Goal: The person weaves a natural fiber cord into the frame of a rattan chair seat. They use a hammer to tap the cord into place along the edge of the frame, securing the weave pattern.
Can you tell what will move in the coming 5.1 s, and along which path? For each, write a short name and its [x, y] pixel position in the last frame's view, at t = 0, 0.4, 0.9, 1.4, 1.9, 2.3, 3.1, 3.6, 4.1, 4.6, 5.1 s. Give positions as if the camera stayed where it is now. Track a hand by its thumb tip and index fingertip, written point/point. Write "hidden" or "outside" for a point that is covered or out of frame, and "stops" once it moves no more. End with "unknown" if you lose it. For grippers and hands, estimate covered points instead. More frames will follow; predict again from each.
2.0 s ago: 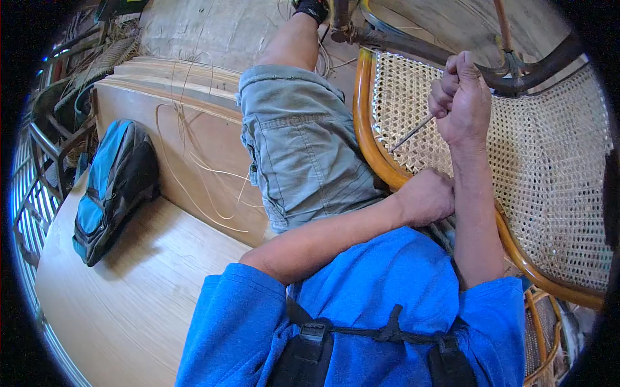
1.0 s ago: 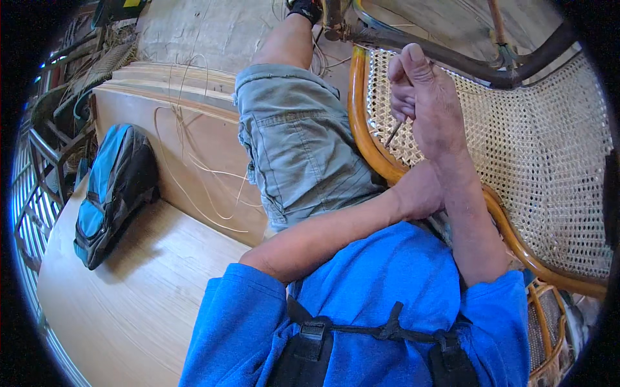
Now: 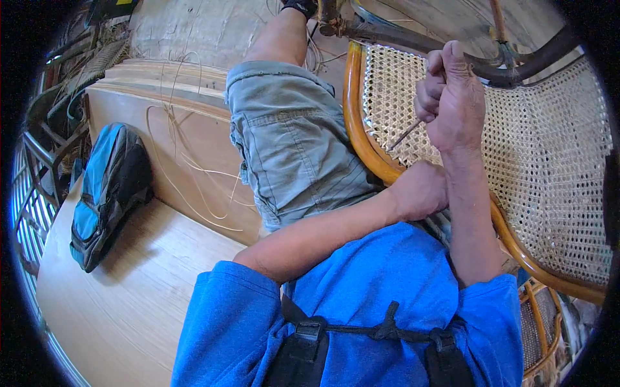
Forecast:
thin metal awl: [412, 128] [395, 141] [419, 140] [403, 154] [411, 149] [452, 147] [480, 171] [468, 172] [490, 173] [472, 166] [487, 173]
rattan chair with woven cane seat: [512, 138] [513, 139] [516, 140] [512, 139] [505, 134] [516, 135] [501, 123] [503, 123] [511, 106] [518, 121] [504, 127]
left hand: [445, 197]/[446, 191] [454, 198]/[452, 195] [444, 204]/[439, 197] [449, 213]/[451, 205] [389, 138]/[391, 147] [384, 143]/[384, 145] [383, 143]/[386, 144] [380, 143]/[385, 144] [383, 143]/[386, 146] stops
right hand: [459, 44]/[431, 70] [395, 68]/[385, 95] [472, 60]/[445, 88] [420, 94]/[399, 106] [428, 79]/[408, 105] [513, 81]/[480, 97] [540, 134]/[514, 141] [490, 126]/[470, 134] [549, 139]/[513, 141] [526, 120]/[494, 130] [465, 118]/[445, 127]

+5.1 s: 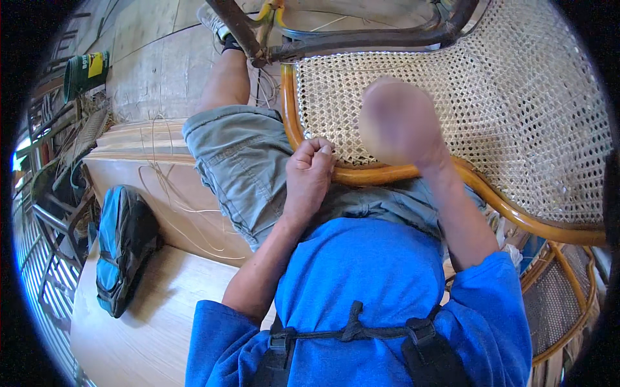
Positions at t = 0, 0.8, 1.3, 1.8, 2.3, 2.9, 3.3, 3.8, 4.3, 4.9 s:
thin metal awl: [428, 140] [462, 143] [441, 142] [501, 146] [482, 147] [473, 148] [494, 137] [470, 148] [470, 143] hidden
rattan chair with woven cane seat: [448, 85] [456, 86] [446, 85] [455, 85] [461, 85] stops
left hand: [329, 146]/[334, 149] [325, 145]/[330, 150] [325, 145]/[328, 147] [324, 145]/[326, 147] [323, 144]/[326, 147] [378, 170]/[377, 165] [432, 194]/[437, 182] [431, 193]/[438, 182] [432, 193]/[434, 185] [427, 151]/[429, 145]
right hand: [368, 95]/[365, 111] [523, 93]/[494, 103] [496, 86]/[467, 99] [561, 115]/[533, 119] [537, 107]/[510, 117] [506, 106]/[486, 114] [554, 100]/[524, 110] [503, 101]/[484, 115] [521, 97]/[497, 113] [455, 109]/[442, 113]

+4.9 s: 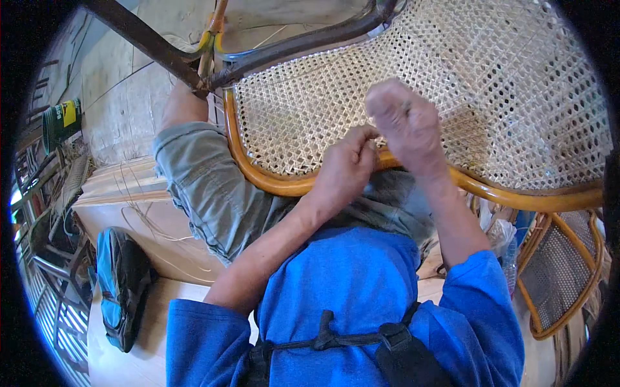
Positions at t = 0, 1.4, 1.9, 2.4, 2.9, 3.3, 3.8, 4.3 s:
thin metal awl: hidden [445, 131] [437, 132] [427, 132] [455, 136] [460, 142] [465, 149] [466, 146]
rattan chair with woven cane seat: [397, 68] [404, 71] [407, 67] stops
left hand: [373, 145]/[376, 138] [387, 172]/[387, 144] [389, 169]/[390, 149] [388, 166]/[389, 154] [388, 170]/[388, 150] stops
right hand: [372, 95]/[368, 102] [496, 74]/[473, 89] [422, 86]/[416, 84] [466, 73]/[445, 82] [513, 84]/[485, 94] [423, 105]/[417, 105] [524, 103]/[497, 110] [527, 105]/[500, 109]

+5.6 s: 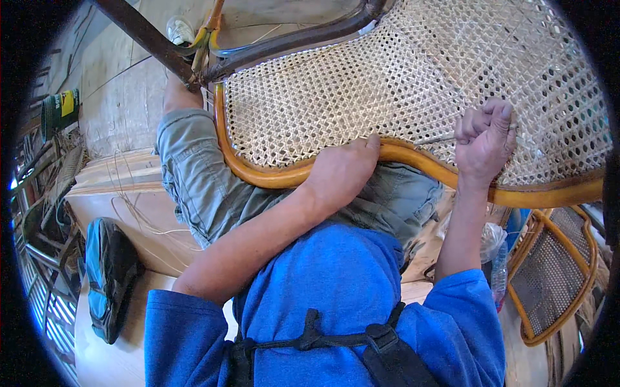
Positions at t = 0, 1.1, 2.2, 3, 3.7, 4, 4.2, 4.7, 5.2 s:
thin metal awl: [445, 139] [445, 140] [419, 138] [421, 122] [422, 125] [396, 129] [402, 121] [426, 131] [448, 140]
left hand: [372, 163]/[371, 143] [369, 164]/[367, 145] [370, 158]/[368, 141] [368, 167]/[369, 146] [368, 166]/[371, 152] [365, 165]/[365, 154] [368, 166]/[371, 154] stops
right hand: [513, 107]/[485, 110] [517, 116]/[488, 118] [430, 84]/[418, 99] [483, 73]/[452, 81] [481, 73]/[452, 84] [397, 84]/[386, 95] [419, 54]/[405, 74] unknown

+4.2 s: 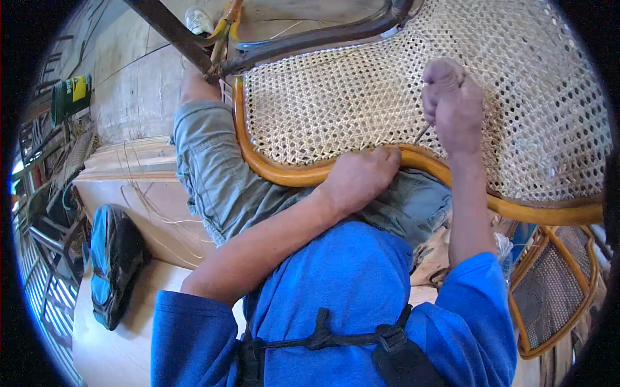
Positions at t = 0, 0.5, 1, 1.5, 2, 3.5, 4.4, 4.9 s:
thin metal awl: [424, 130] [448, 141] [467, 151] [467, 154] [460, 157] [456, 169] [443, 153] [468, 149]
left hand: [385, 171]/[389, 159] [388, 171]/[388, 159] [388, 170]/[389, 158] [388, 170]/[389, 158] [421, 155]/[409, 148] [427, 150]/[424, 143] [411, 183]/[408, 176] [412, 187]/[405, 179]

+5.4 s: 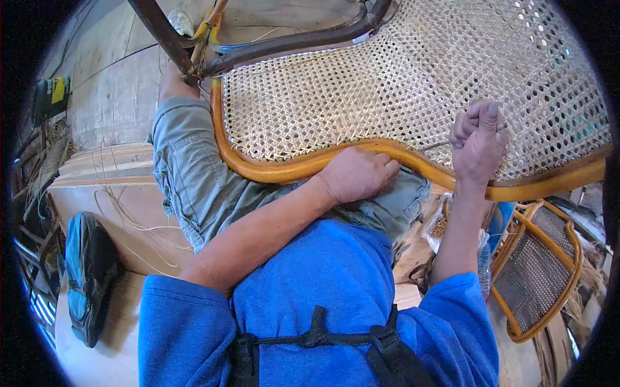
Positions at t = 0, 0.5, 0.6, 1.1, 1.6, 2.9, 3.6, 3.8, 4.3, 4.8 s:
thin metal awl: [442, 143] [428, 146] [425, 147] [448, 151] hidden hidden [473, 165] [473, 165] hidden hidden
left hand: [390, 179]/[383, 171] [390, 177]/[384, 170] [391, 178]/[384, 170] [392, 176]/[384, 171] [391, 178]/[384, 170] [392, 175]/[384, 169] [396, 158]/[389, 154] [391, 140]/[389, 137] stops
right hand: [496, 104]/[471, 117] [406, 110]/[405, 116] [433, 100]/[422, 112] [498, 109]/[472, 123] [421, 126]/[419, 126] [428, 113]/[420, 120] [531, 131]/[503, 141] [525, 126]/[499, 135] [420, 144]/[424, 140] [433, 165]/[437, 173]

